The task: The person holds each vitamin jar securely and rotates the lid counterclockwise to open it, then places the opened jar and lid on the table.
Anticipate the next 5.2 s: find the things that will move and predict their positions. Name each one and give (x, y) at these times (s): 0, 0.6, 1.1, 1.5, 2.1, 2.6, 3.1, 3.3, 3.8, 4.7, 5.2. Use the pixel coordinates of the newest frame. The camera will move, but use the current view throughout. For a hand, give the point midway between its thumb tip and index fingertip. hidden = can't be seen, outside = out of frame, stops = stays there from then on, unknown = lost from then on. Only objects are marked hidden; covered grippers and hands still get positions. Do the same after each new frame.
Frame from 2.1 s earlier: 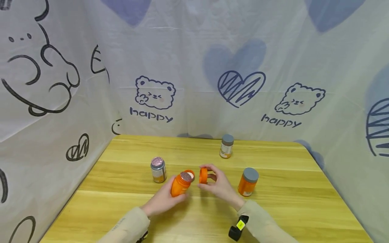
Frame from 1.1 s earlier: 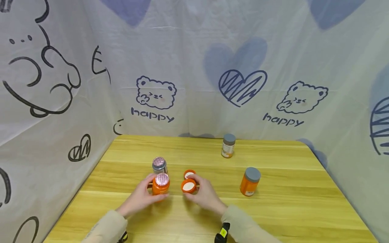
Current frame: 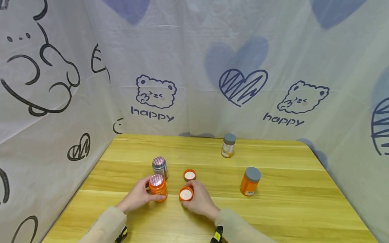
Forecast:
left hand: (164, 183) (163, 186) (163, 188) (162, 189) (160, 181) (168, 155) (213, 152) (228, 158) (244, 169) (252, 179) (250, 179)
right hand: (183, 191) (184, 192) (184, 193) (185, 193) (185, 185) (208, 162) (242, 149) (251, 150) (258, 157) (256, 163) (255, 161)

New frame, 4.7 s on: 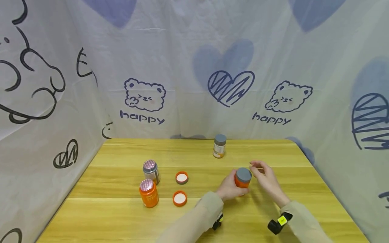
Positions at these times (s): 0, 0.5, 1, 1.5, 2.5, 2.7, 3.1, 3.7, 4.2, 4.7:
orange jar with gray lid: (242, 180) (240, 180) (227, 179) (219, 181) (213, 186) stops
left hand: (243, 178) (241, 179) (226, 180) (216, 182) (213, 185) stops
right hand: (246, 162) (245, 161) (235, 160) (221, 164) (214, 173) (214, 174) (216, 175) (215, 176) stops

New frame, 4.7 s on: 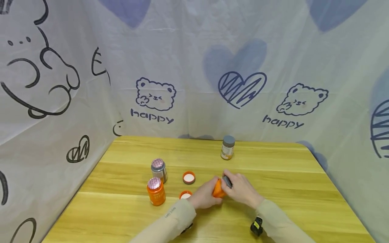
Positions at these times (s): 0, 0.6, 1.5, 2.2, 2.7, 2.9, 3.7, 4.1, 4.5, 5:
right hand: (220, 178) (223, 170) (220, 180) (218, 181) (219, 182) (219, 182) (223, 173) (220, 178) (220, 179) (219, 182)

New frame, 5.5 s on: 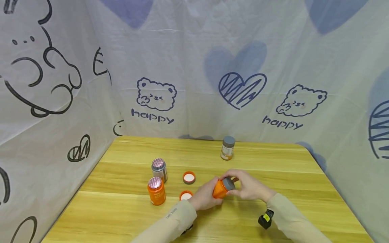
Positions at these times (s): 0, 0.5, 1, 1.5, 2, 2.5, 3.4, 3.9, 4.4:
right hand: (220, 183) (219, 173) (222, 168) (221, 174) (220, 177) (219, 179) (221, 184) (221, 183) (220, 173)

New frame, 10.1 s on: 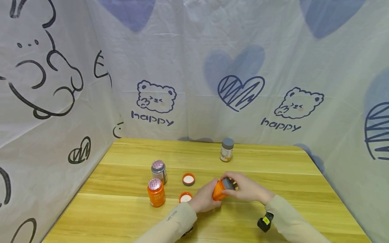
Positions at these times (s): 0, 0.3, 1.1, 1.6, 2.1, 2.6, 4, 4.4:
right hand: (218, 183) (220, 185) (220, 184) (219, 174) (220, 175) (219, 179) (222, 186) (221, 186)

